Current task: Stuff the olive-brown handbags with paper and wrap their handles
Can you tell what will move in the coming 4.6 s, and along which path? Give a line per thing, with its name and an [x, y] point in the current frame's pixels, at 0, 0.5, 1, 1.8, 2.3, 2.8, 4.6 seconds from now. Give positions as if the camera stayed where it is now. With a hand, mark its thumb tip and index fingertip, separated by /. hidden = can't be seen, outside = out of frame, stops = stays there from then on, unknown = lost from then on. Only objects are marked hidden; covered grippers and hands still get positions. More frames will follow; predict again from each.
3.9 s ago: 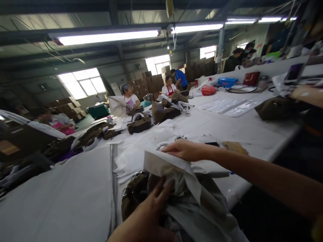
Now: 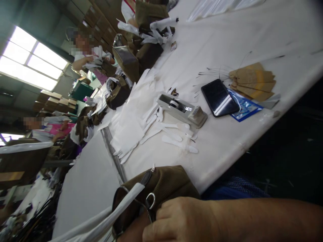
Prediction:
olive-brown handbag with white-wrapped handles: [156, 198] [146, 204] [147, 204] [154, 196] [145, 184] stops
sheet of off-white stuffing paper: [87, 185] [87, 185] [87, 185] [87, 185] [87, 185] [86, 212] [131, 194]
right hand: outside [158, 179]/[151, 185] [161, 173]/[151, 178] unknown

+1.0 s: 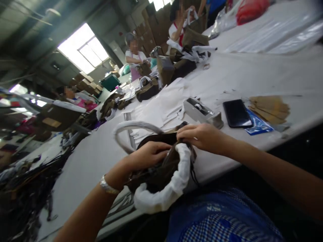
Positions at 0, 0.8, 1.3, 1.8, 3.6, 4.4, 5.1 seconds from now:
olive-brown handbag with white-wrapped handles: [159, 168] [167, 164] [163, 153] [163, 153] [163, 153] [167, 160] [188, 161]
sheet of off-white stuffing paper: [88, 171] [88, 171] [88, 171] [91, 173] [132, 173] [136, 164] [141, 151]
left hand: [171, 155]/[173, 157] [159, 170]/[164, 159] [115, 164]/[113, 158] [117, 170]/[114, 167] [94, 191]/[90, 188] [69, 180]/[112, 157] [183, 197]/[185, 189]

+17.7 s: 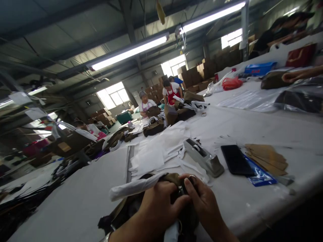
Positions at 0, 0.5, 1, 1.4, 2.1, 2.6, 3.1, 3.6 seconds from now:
olive-brown handbag with white-wrapped handles: [154, 208] [150, 220] [150, 223] [148, 223] [153, 206] [140, 232] [139, 241] [143, 233]
left hand: [188, 198]/[180, 202] [176, 193]/[175, 197] [179, 197]/[179, 198] [175, 193]/[172, 200] [105, 207]/[104, 211] [120, 223]/[126, 209] [117, 194]/[129, 177] [128, 190]/[128, 174]
right hand: [186, 182]/[180, 178] [185, 189]/[181, 182] [186, 185]/[183, 179] [186, 185]/[182, 179] unknown

